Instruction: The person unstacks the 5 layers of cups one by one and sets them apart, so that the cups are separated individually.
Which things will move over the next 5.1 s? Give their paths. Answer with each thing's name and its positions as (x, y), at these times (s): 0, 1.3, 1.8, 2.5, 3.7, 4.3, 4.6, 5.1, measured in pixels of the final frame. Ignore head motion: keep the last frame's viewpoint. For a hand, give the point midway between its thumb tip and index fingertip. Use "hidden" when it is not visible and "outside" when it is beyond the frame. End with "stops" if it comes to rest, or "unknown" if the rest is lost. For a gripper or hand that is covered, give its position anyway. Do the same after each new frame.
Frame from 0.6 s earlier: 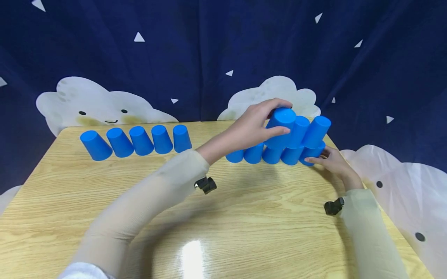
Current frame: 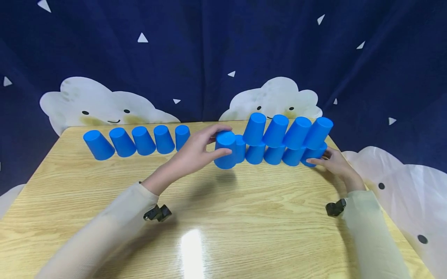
blue plastic cup: (226, 150) (108, 162) (93, 163) (89, 161) stops
left hand: (233, 139) (106, 147) (90, 151) (85, 143) (206, 127) (251, 119) (259, 117) (261, 117)

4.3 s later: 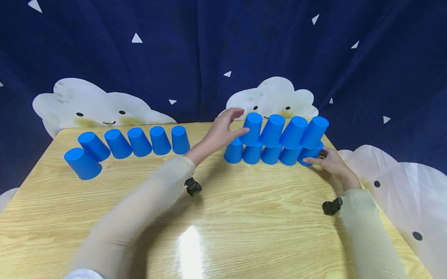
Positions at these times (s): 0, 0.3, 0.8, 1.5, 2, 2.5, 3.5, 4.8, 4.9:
blue plastic cup: (251, 129) (252, 130) (252, 129) (229, 129) (203, 137) (167, 147) (117, 160) (121, 162) (121, 162)
left hand: (247, 119) (256, 117) (257, 117) (232, 117) (205, 127) (166, 137) (117, 149) (130, 137) (133, 136)

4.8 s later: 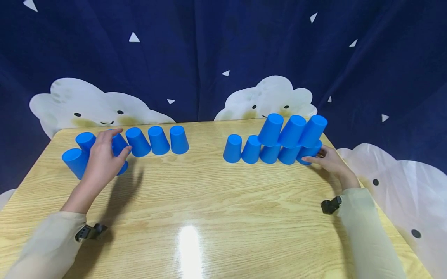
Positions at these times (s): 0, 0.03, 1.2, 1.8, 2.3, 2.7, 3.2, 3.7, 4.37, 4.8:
blue plastic cup: (271, 129) (271, 129) (271, 129) (272, 130) (271, 129) (270, 127) (261, 129) (235, 136) (183, 142) (155, 153)
left hand: (128, 137) (131, 136) (255, 120) (277, 118) unknown

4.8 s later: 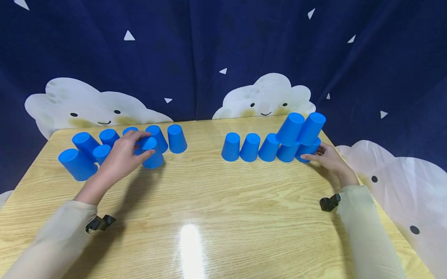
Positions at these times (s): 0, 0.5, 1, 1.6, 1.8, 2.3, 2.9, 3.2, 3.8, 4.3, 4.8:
blue plastic cup: (151, 153) (137, 158) stops
blue plastic cup: (291, 129) (291, 129) (291, 129) (291, 129) (291, 129) (291, 129) (291, 129) (291, 129) (291, 129) (292, 129) (281, 122)
left hand: (154, 142) (141, 148) (135, 148) (146, 142) (159, 140) (204, 131) (268, 123) (288, 119) (300, 115) (301, 116) (290, 109)

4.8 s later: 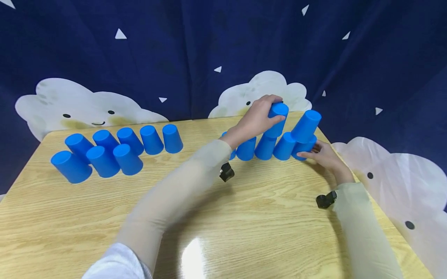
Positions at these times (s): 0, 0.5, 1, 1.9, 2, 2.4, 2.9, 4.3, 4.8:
blue plastic cup: (277, 120) (254, 119) (212, 122) (155, 158) (153, 158) (152, 158) (159, 156) stops
left hand: (285, 107) (262, 106) (220, 112) (163, 148) (161, 149) (156, 147) (179, 137) (304, 119) (314, 115)

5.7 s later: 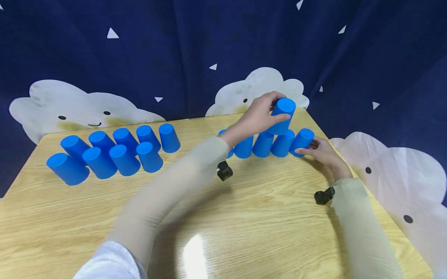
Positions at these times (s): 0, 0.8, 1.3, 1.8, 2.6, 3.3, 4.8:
blue plastic cup: (281, 117) (203, 134) (174, 152) (171, 154) stops
blue plastic cup: (226, 148) (226, 148) (226, 148) (226, 148) (226, 148) (225, 145) (165, 178)
left hand: (289, 107) (210, 125) (181, 143) (175, 144) (198, 134) (230, 136) (166, 169)

